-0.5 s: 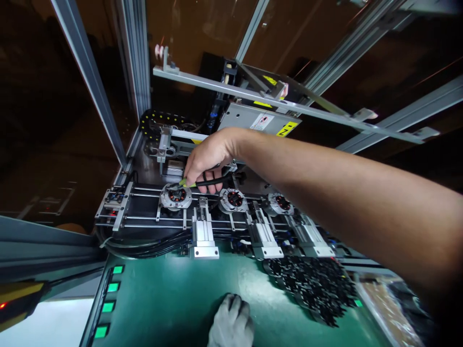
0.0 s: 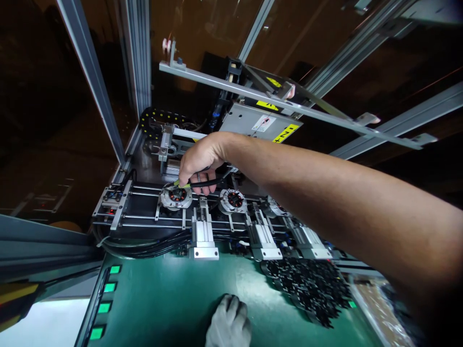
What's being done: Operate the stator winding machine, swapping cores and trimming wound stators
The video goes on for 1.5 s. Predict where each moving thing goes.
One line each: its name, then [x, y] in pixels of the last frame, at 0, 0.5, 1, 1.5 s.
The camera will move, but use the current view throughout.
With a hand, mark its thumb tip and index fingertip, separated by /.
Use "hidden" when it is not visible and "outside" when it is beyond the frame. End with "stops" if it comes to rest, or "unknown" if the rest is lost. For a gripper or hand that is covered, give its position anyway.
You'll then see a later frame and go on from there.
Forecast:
wire cutters with black and yellow handles: [192, 185] [185, 189] [278, 194] [265, 192]
right hand: [178, 192]/[186, 190] [180, 194]/[187, 197] [267, 198]/[271, 202] [255, 194]/[258, 200]

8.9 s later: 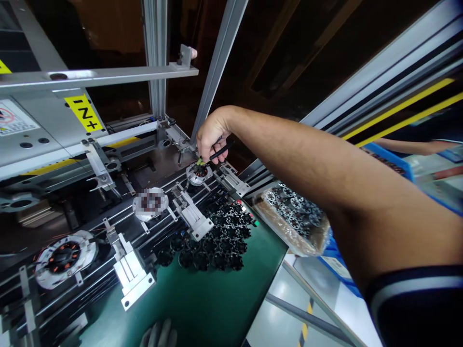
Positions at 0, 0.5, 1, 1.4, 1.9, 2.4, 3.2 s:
wire cutters with black and yellow handles: [208, 158] outside [174, 305] stops
copper-wound stator: [64, 256] [64, 256] [64, 256] [64, 256] [64, 256] [76, 239] outside
right hand: [199, 165]/[208, 162] outside/[132, 346] [183, 306]/[173, 294] [182, 303]/[171, 290] [175, 319]/[164, 306] [93, 252]/[87, 243] outside

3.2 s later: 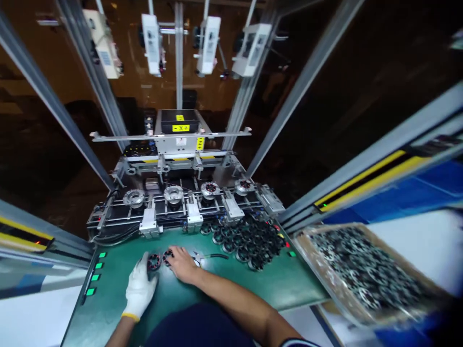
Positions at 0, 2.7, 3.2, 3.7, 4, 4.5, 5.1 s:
copper-wound stator: [210, 188] hidden [149, 284] [146, 289] [153, 284] hidden hidden
copper-wound stator: [245, 184] [245, 184] [246, 187] [250, 183] [222, 225] [168, 274] [157, 291]
right hand: [171, 272]/[169, 263] [204, 279]/[209, 260] [250, 197]/[247, 187] [244, 182]/[252, 188] [225, 233]/[224, 230] [204, 274]/[202, 260] [225, 257]/[223, 256]

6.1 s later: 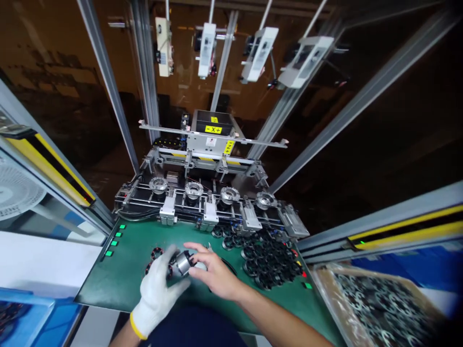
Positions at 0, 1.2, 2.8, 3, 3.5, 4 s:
unwound black stator core: [182, 263] [159, 179] hidden [159, 182] stops
unwound black stator core: hidden hidden [254, 268] [252, 263] [222, 243] [194, 185]
left hand: [176, 274]/[169, 250] [147, 280]/[140, 265] [179, 194]/[167, 179] [182, 228]/[173, 205] [143, 276]/[134, 263] [145, 280]/[138, 266]
right hand: [188, 271]/[189, 271] [159, 184]/[160, 184] [250, 281]/[250, 270] [250, 276]/[246, 275] [230, 244]/[221, 248] [196, 190]/[193, 189]

